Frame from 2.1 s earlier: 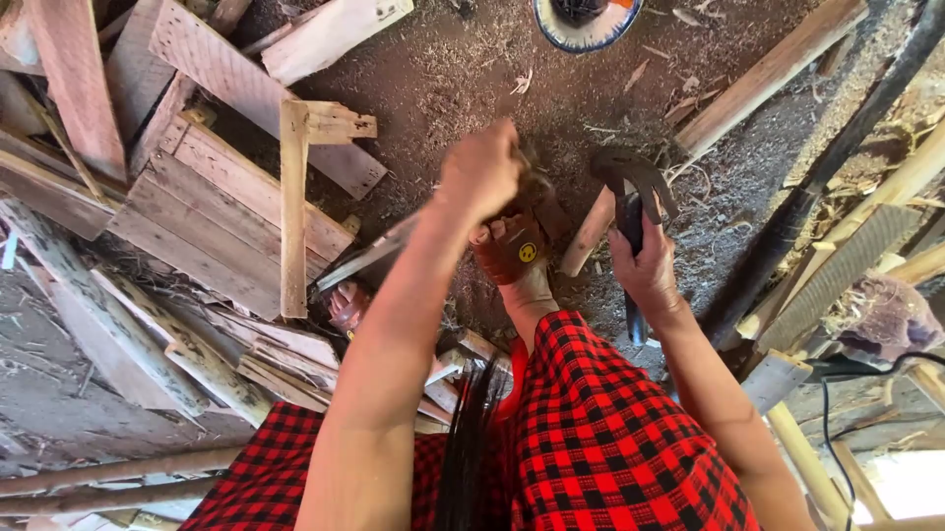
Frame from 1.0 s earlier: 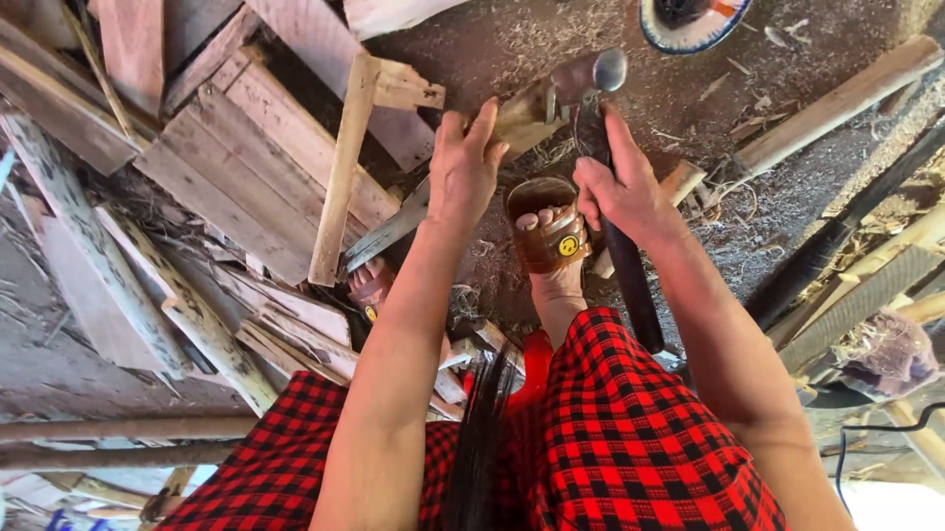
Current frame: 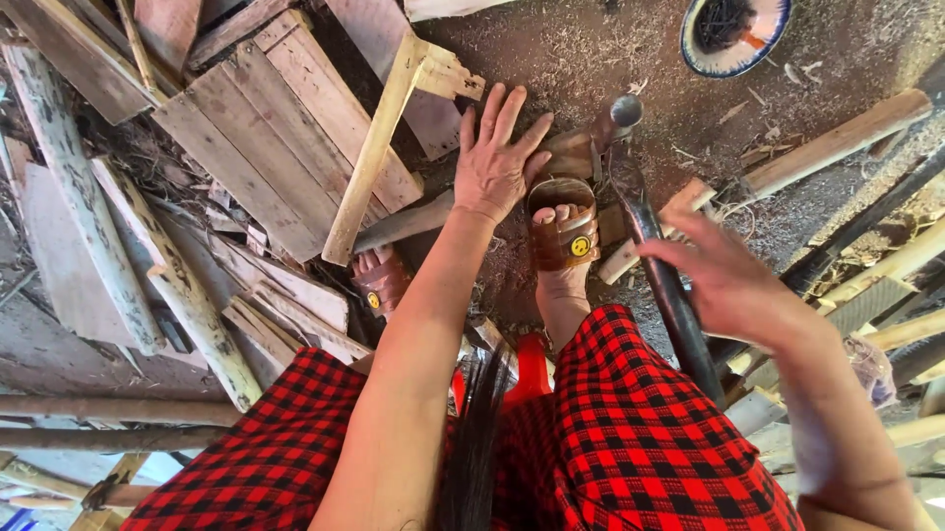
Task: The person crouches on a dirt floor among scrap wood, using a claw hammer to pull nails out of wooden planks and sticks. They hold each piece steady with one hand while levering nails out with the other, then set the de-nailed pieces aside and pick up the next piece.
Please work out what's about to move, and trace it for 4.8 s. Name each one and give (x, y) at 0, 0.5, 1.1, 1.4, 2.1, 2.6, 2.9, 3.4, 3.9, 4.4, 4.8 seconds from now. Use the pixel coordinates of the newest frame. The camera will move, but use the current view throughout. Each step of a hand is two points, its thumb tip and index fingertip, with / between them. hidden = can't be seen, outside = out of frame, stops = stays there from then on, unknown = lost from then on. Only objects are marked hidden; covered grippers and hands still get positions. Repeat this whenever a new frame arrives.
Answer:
claw hammer with black handle: (650, 243) (650, 239) (685, 232) (651, 272) (707, 149) (847, 176) (722, 202) (639, 185) (652, 164) (697, 252) (671, 281)
narrow weathered plank with split end: (450, 207) (450, 200) (469, 192) (482, 195) (490, 192) (508, 187) (515, 186) (498, 191) (491, 194) (498, 196) (507, 193)
left hand: (549, 154)/(549, 115) (539, 148)/(538, 114) (506, 153)/(498, 125) (505, 176)/(497, 157) (501, 182)/(499, 159) (605, 172)/(615, 160) (592, 181)/(590, 165) (573, 185)/(580, 155) (576, 183)/(580, 156) (575, 179)/(580, 157) (612, 166)/(602, 149)
right hand: (660, 287)/(639, 252) (601, 246)/(614, 242) (636, 230)/(639, 224) (605, 284)/(620, 267) (698, 186)/(713, 194) (849, 159)/(891, 152) (687, 163)/(697, 160) (616, 179)/(629, 166) (602, 168)/(629, 184) (641, 235)/(654, 234) (618, 266)/(629, 264)

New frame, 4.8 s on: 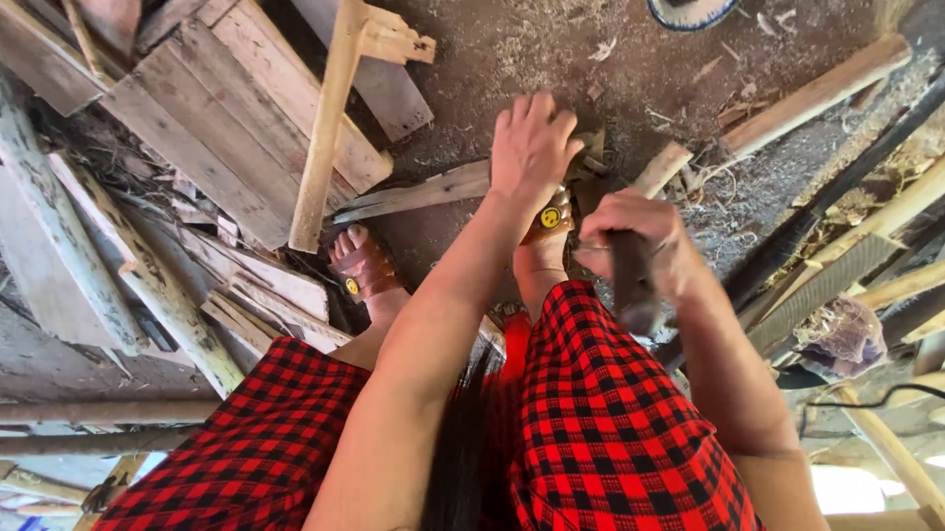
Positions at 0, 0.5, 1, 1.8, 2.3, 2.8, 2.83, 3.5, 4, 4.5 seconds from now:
claw hammer with black handle: (628, 258) (809, 337) (818, 238) (772, 237) (743, 224) (700, 226) (696, 229) (655, 269) (701, 185) (640, 122)
narrow weathered plank with split end: (465, 180) (490, 119) stops
left hand: (574, 146)/(563, 129) (572, 134)/(558, 127) (604, 173)/(632, 149) (607, 134)/(613, 135) (601, 126)/(603, 133) (556, 46)/(561, 45) (553, 49)/(557, 43) (547, 61)/(543, 50) (559, 57)/(547, 61) (555, 47)/(546, 54)
right hand: (576, 246)/(585, 243) (761, 323)/(791, 333) (815, 251)/(848, 244) (740, 213)/(766, 226) (684, 193)/(693, 199) (643, 209)/(661, 193) (640, 217)/(655, 199) (645, 276)/(656, 233) (684, 230)/(680, 195) (622, 127)/(647, 85)

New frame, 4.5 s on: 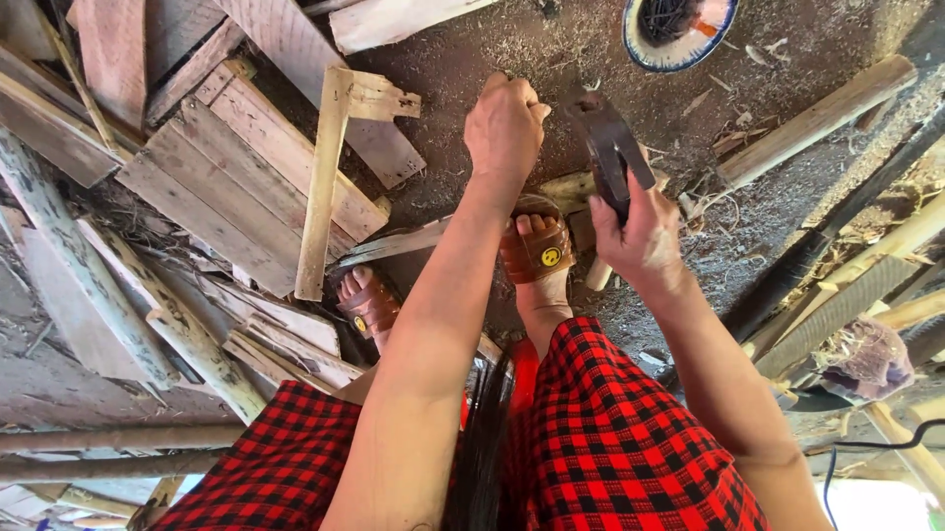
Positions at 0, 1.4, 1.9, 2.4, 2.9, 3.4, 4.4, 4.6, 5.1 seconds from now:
claw hammer with black handle: (617, 184) (629, 172) (628, 173) (616, 188) (647, 184) (629, 176) (620, 168) (624, 169) (628, 161)
left hand: (537, 104)/(529, 111) (536, 106)/(533, 113) (534, 107)/(537, 108) (531, 103)/(536, 109) (535, 100)/(534, 109) (522, 85)/(525, 93) (525, 87)/(519, 89) (529, 81)/(524, 86) (544, 67)/(538, 69)
right hand: (601, 188)/(619, 151) (611, 174)/(631, 134) (612, 177)/(629, 149) (611, 182)/(611, 170) (628, 189)/(664, 137) (611, 179)/(647, 126) (597, 177)/(628, 123) (600, 177)/(634, 125) (608, 176)/(640, 122)

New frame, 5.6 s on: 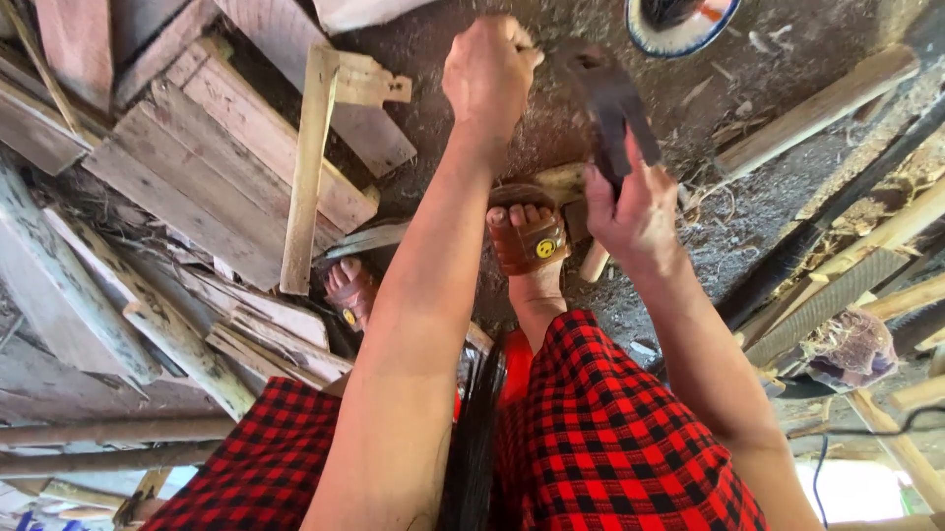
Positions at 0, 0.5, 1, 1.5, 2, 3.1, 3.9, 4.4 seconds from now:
claw hammer with black handle: (617, 148) (591, 137) (604, 140) (598, 136) (600, 147) (637, 189) (627, 191) (617, 198)
left hand: (526, 60)/(525, 59) (516, 57)/(525, 64) (521, 63)/(521, 69) (515, 63)/(516, 65) (509, 57)/(518, 63) (507, 108)/(515, 110) (531, 124)/(534, 115) (523, 121)/(522, 121)
right hand: (592, 156)/(625, 126) (586, 156)/(608, 108) (593, 156)/(614, 98) (587, 146)/(603, 93) (583, 156)/(603, 107) (613, 197)/(650, 148) (604, 196)/(645, 146) (591, 203)/(627, 145)

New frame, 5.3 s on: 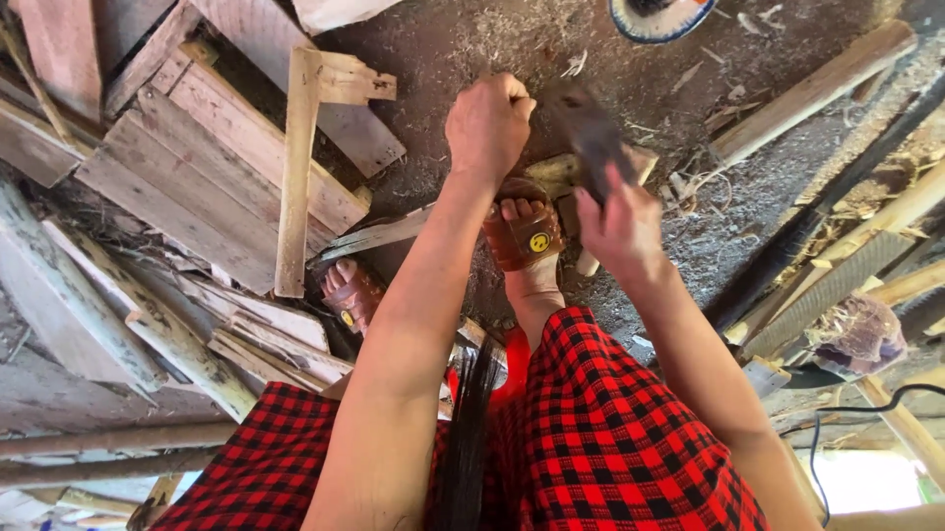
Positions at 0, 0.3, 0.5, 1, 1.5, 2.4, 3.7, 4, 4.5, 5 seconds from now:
claw hammer with black handle: (602, 174) (616, 175) (620, 179) (613, 182) (605, 183) (595, 175) (608, 188) (623, 176) (649, 184) (631, 184)
small dark nail: hidden (534, 104) (544, 108) hidden hidden hidden hidden (552, 112) hidden hidden
left hand: (522, 103)/(521, 111) (521, 111)/(523, 106) (528, 107)/(527, 112) (529, 103)/(526, 112) (523, 104)/(526, 113) (526, 101)/(526, 109) (533, 107)/(531, 114) (538, 118)/(539, 106) (533, 106)/(541, 106) (506, 71)/(507, 82)
right hand: (584, 185)/(605, 137) (602, 170)/(617, 151) (601, 183)/(626, 126) (593, 192)/(622, 136) (587, 195)/(617, 142) (585, 189)/(605, 144) (596, 198)/(608, 162) (602, 185)/(620, 159) (628, 190)/(668, 142) (605, 187)/(646, 136)

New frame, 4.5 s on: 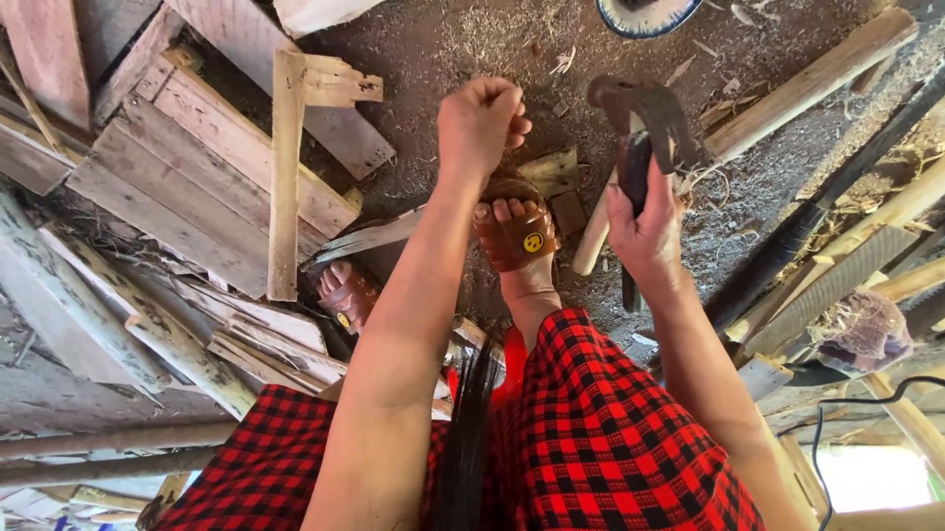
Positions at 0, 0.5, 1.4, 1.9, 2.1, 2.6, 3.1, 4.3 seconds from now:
claw hammer with black handle: (635, 174) (617, 174) (584, 150) (592, 157) (575, 154) (575, 155) (623, 168) (654, 196)
left hand: (515, 98)/(523, 98) (484, 64)/(485, 76) (508, 80)/(508, 96) (504, 77)/(507, 92) (507, 69)/(507, 90) (505, 84)/(509, 100) (502, 78)/(502, 89) (517, 115)/(510, 108)
right hand: (614, 182)/(652, 130) (591, 179)/(629, 125) (579, 169)/(594, 114) (584, 172)/(595, 127) (574, 165)/(579, 108) (574, 170)/(587, 113) (604, 179)/(635, 129) (628, 203)/(667, 152)

